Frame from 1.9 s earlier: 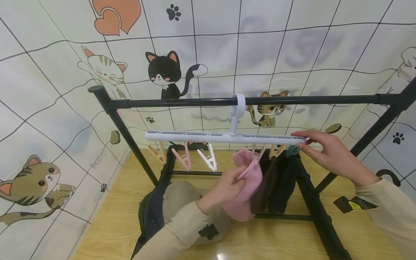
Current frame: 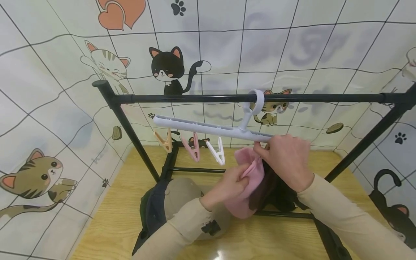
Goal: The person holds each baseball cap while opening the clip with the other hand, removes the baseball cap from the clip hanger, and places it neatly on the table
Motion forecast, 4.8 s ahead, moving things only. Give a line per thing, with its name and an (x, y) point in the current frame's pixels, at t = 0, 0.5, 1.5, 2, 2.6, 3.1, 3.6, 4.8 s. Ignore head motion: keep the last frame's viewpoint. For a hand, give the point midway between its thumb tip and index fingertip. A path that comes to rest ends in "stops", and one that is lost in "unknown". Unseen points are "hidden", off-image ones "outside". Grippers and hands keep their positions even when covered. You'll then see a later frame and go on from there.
pink baseball cap: (248, 188) (244, 192) (227, 196) (222, 200) (219, 202) (219, 201) (219, 208) (219, 208)
pale lavender clip hanger: (240, 133) (240, 133) (242, 132) (240, 130) (236, 127) (235, 128) (236, 130) (226, 131)
left hand: (252, 178) (250, 179) (219, 175) (207, 182) (199, 200) (191, 205) (183, 193) (218, 182)
right hand: (271, 149) (269, 147) (268, 146) (265, 148) (284, 152) (290, 149) (295, 148) (303, 138)

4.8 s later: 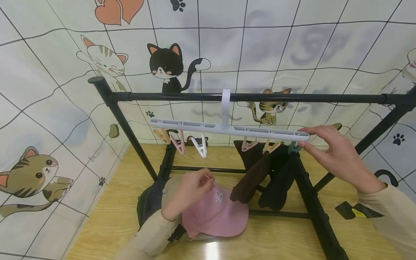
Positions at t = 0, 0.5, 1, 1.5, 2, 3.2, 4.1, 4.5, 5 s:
dark brown baseball cap: (252, 178) (252, 178) (252, 175) (258, 179) (260, 182) (260, 192) (262, 191) (261, 200) (249, 200)
pale lavender clip hanger: (226, 130) (224, 129) (223, 130) (222, 133) (221, 133) (226, 135) (231, 131) (232, 132) (235, 134)
left hand: (216, 182) (247, 176) (261, 172) (266, 172) (269, 171) (268, 176) (267, 180) (265, 183) (250, 180)
right hand: (303, 138) (303, 137) (300, 138) (299, 139) (303, 141) (284, 152) (289, 137) (289, 136) (291, 141)

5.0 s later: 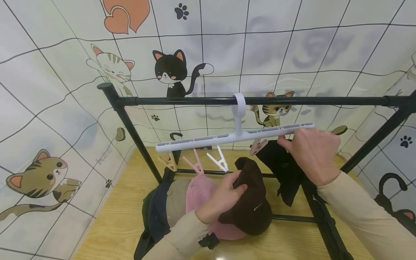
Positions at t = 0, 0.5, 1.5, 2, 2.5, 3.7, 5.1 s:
dark brown baseball cap: (251, 201) (237, 204) (227, 211) (229, 211) (225, 212) (220, 203) (220, 203)
black baseball cap: (286, 173) (286, 173) (286, 173) (286, 173) (286, 173) (286, 173) (281, 189)
pale lavender clip hanger: (237, 136) (238, 136) (242, 136) (245, 134) (250, 128) (239, 133) (219, 132)
left hand: (253, 182) (232, 183) (208, 192) (207, 193) (207, 194) (213, 184) (291, 182)
right hand: (293, 143) (295, 145) (295, 146) (303, 142) (298, 151) (298, 150) (277, 155)

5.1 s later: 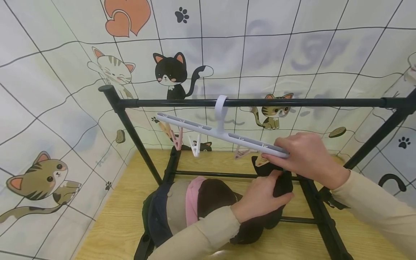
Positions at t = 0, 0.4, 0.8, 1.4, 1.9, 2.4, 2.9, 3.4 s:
black baseball cap: (281, 189) (280, 200) (277, 201) (277, 201) (275, 202) (268, 217) (249, 216) (239, 217)
left hand: (291, 183) (284, 178) (282, 178) (280, 178) (279, 182) (273, 186) (251, 184) (229, 188)
right hand: (276, 156) (275, 158) (286, 164) (293, 162) (290, 161) (294, 155) (300, 152) (296, 149)

